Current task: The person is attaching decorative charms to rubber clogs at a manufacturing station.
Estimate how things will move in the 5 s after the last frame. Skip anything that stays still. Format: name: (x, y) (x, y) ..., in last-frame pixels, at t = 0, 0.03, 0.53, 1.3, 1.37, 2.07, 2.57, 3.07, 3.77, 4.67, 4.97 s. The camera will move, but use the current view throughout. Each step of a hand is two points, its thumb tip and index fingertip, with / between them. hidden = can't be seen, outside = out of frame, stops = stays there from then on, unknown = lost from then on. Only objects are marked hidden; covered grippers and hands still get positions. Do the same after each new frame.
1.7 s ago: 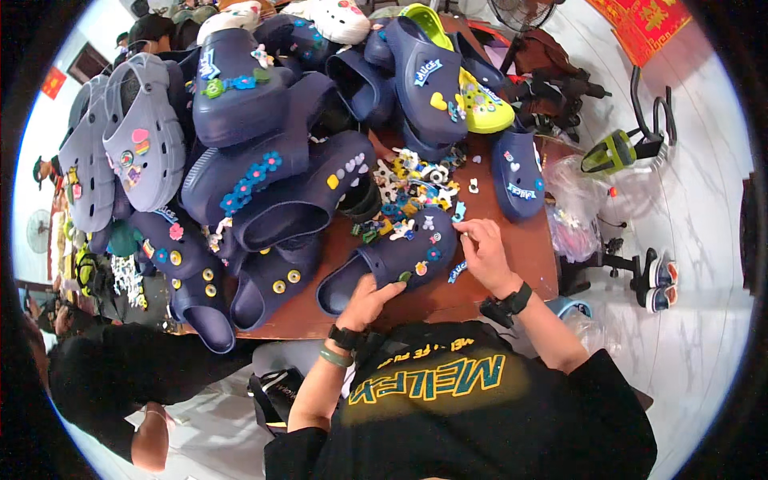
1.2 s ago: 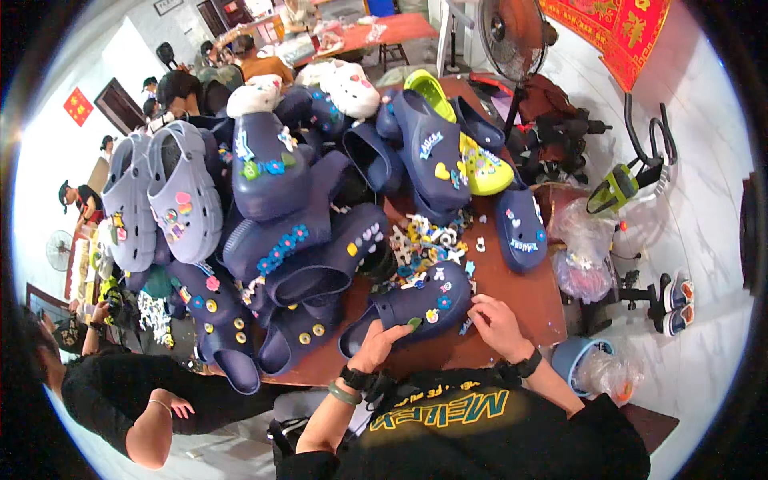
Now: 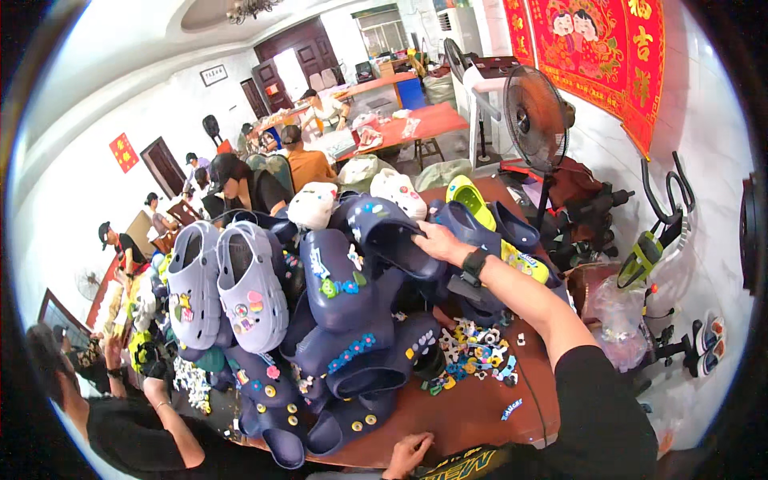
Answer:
navy clog with charms: (394, 236) (391, 238) (394, 252) stops
white rubber clog: (312, 205) (312, 205) (312, 205) (312, 205) (312, 205) (307, 211) (329, 106) (353, 34) (360, 448) (482, 414) (482, 424)
white rubber clog: (398, 193) (398, 193) (398, 193) (398, 193) (398, 193) (387, 186) (380, 181) (449, 172) hidden (436, 428) (423, 434)
left hand: (428, 439)/(429, 435) (427, 440)/(428, 436) (421, 439)/(420, 436) (427, 437)/(426, 435) (427, 437)/(425, 435) (434, 438)/(429, 434) (432, 434)/(429, 432) (439, 438)/(440, 433) (433, 393)/(435, 370) (407, 440)/(412, 411) (399, 452)/(395, 425)
right hand: (409, 238)/(415, 234) (406, 239)/(413, 236) (468, 189)/(479, 189) (473, 191)/(482, 188) (462, 173)/(470, 171) (310, 196)/(322, 201) (353, 84)/(358, 92) outside (439, 312)/(391, 297) (523, 388)/(515, 385) (510, 407)/(510, 409)

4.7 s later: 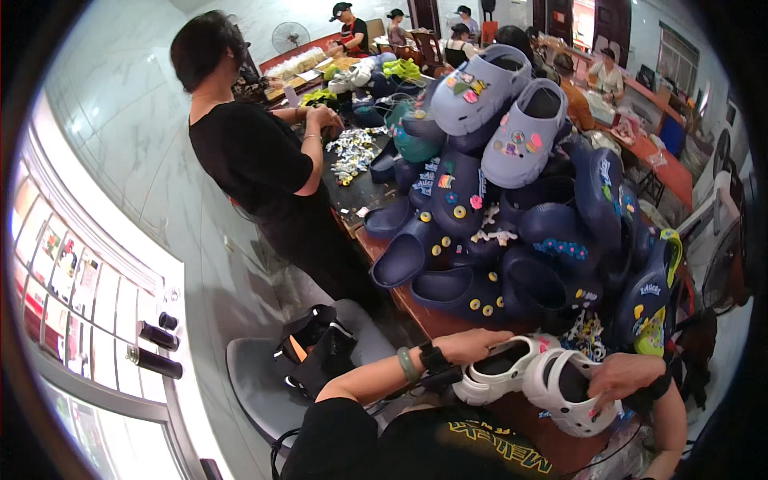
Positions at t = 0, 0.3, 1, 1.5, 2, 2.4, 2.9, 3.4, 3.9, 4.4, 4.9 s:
white rubber clog: (569, 391) (538, 403) (532, 391) (539, 402) (532, 396) (527, 394) (528, 387) (531, 395) stops
white rubber clog: (504, 370) (493, 363) (494, 357) (502, 369) (494, 365) (501, 352) (510, 352) stops
left hand: (489, 354)/(516, 339) (471, 357)/(497, 334) (469, 356)/(483, 332) (480, 360)/(497, 343) (475, 356)/(483, 344) (484, 340)/(486, 330) (508, 393)/(512, 392) (525, 424)/(529, 412) (525, 422)/(528, 411) (526, 420)/(525, 411) (528, 417)/(533, 410)
right hand: (597, 406)/(594, 399) (560, 413)/(557, 414) (540, 410)/(537, 400) (531, 407)/(562, 384) (539, 405)/(557, 379) (531, 400)/(549, 385) (570, 378)/(579, 362) (557, 374)/(564, 367) (564, 365)/(568, 367) (556, 374)/(560, 377) (548, 373)/(550, 370)

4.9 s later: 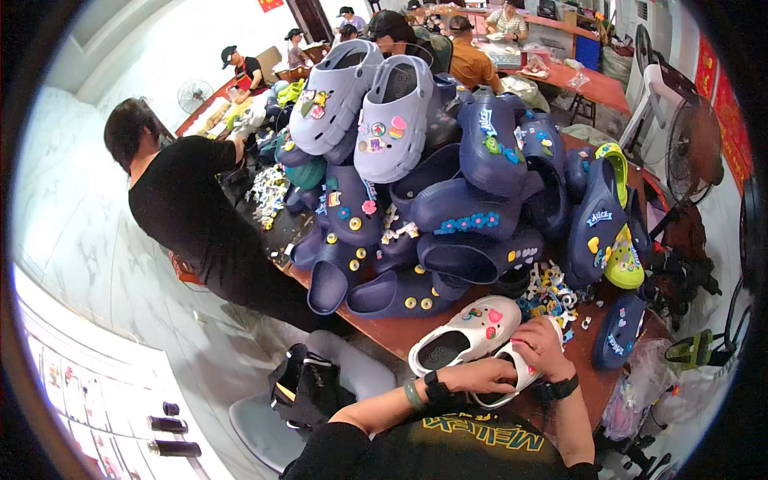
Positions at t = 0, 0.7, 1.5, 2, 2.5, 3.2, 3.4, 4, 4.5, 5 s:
left hand: (512, 393)/(516, 384) (513, 396)/(518, 388) (504, 393)/(508, 385) (524, 363)/(518, 381) (512, 337)/(532, 347) (533, 364)/(533, 370) (539, 366)/(533, 371) (535, 364)/(532, 365) (530, 367)/(532, 358) (525, 365)/(530, 356)
right hand: (517, 343)/(519, 340) (513, 343)/(521, 340) (507, 341)/(517, 344) (508, 343)/(516, 339) (515, 340)/(526, 345) (548, 322)/(545, 335) (546, 321)/(545, 335) (570, 278)/(573, 294) (528, 371)/(534, 356) (524, 370)/(529, 355)

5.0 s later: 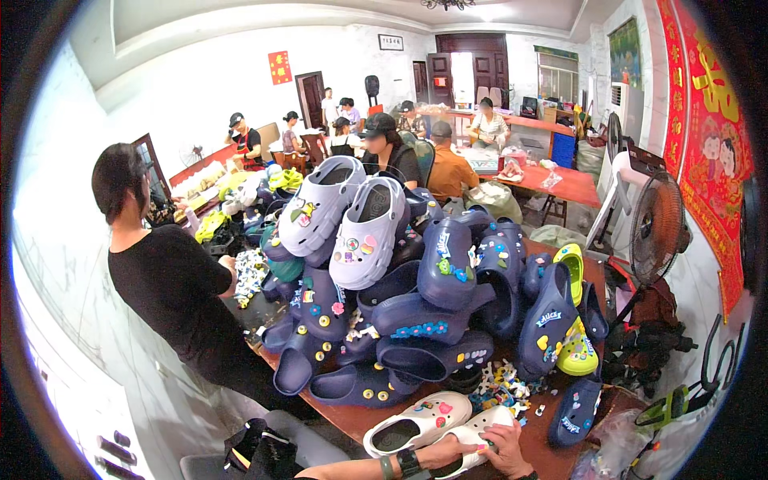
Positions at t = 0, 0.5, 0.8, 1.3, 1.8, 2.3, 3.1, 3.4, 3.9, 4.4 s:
white rubber clog: (475, 440) (475, 443) (476, 444) (474, 443) (476, 444) (473, 443) (482, 439) (471, 444) (463, 445) (459, 453)
left hand: (477, 447)/(483, 440) (482, 451)/(486, 447) (480, 443)/(484, 446) (463, 450)/(478, 446) (473, 448)/(467, 452) (480, 456)/(476, 460) (488, 450)/(491, 445) (490, 449)/(495, 440) (474, 455)/(480, 450) (446, 456)/(437, 454)
right hand: (477, 453)/(482, 439) (477, 454)/(484, 446) (474, 442)/(484, 446) (473, 442)/(487, 451) (472, 449)/(484, 447) (473, 462)/(478, 446) (493, 453)/(495, 444) (499, 442)/(500, 439) (512, 398)/(512, 408) (477, 410)/(476, 408)

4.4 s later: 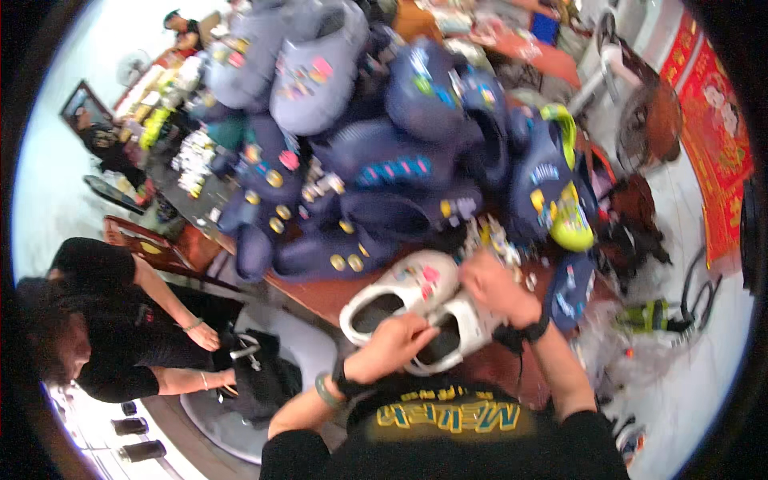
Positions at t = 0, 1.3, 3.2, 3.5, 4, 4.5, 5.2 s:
left hand: (437, 338)/(426, 334) (442, 318)/(415, 308) (434, 319)/(419, 297) (438, 318)/(416, 302) (437, 318)/(419, 300) (437, 317)/(423, 292) (431, 319)/(416, 295)
right hand: (465, 278)/(464, 275) (421, 277)/(427, 275) (413, 276)/(406, 273) (415, 275)/(409, 271) (427, 258)/(425, 253) (422, 282)/(414, 270) (394, 282)/(396, 278)

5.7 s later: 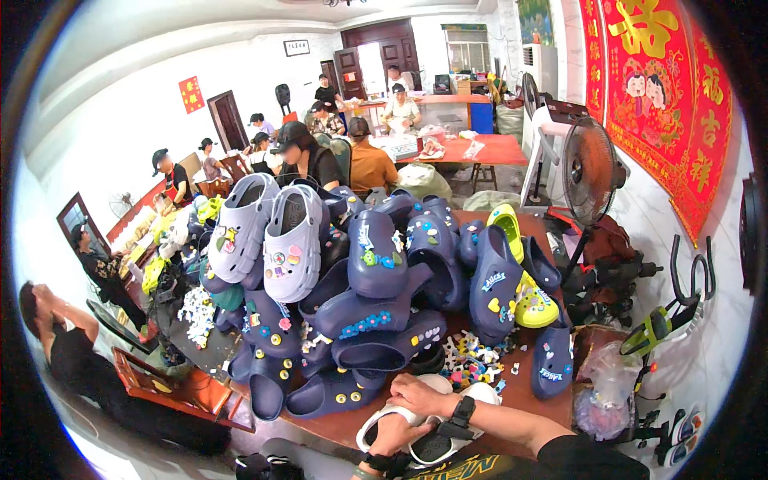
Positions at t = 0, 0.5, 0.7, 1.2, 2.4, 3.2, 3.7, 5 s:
left hand: (433, 426)/(415, 407) (430, 426)/(417, 407) (431, 426)/(420, 409) (434, 427)/(422, 410) (399, 426)/(406, 412) (394, 415)/(401, 408) (392, 408)/(397, 403) (423, 417)/(413, 423)
right hand: (388, 403)/(396, 397) (420, 385)/(419, 379) (411, 405)/(401, 398) (416, 410)/(416, 405) (418, 411)/(419, 407) (423, 418)/(424, 415) (480, 352)/(479, 347) (499, 420)/(501, 415)

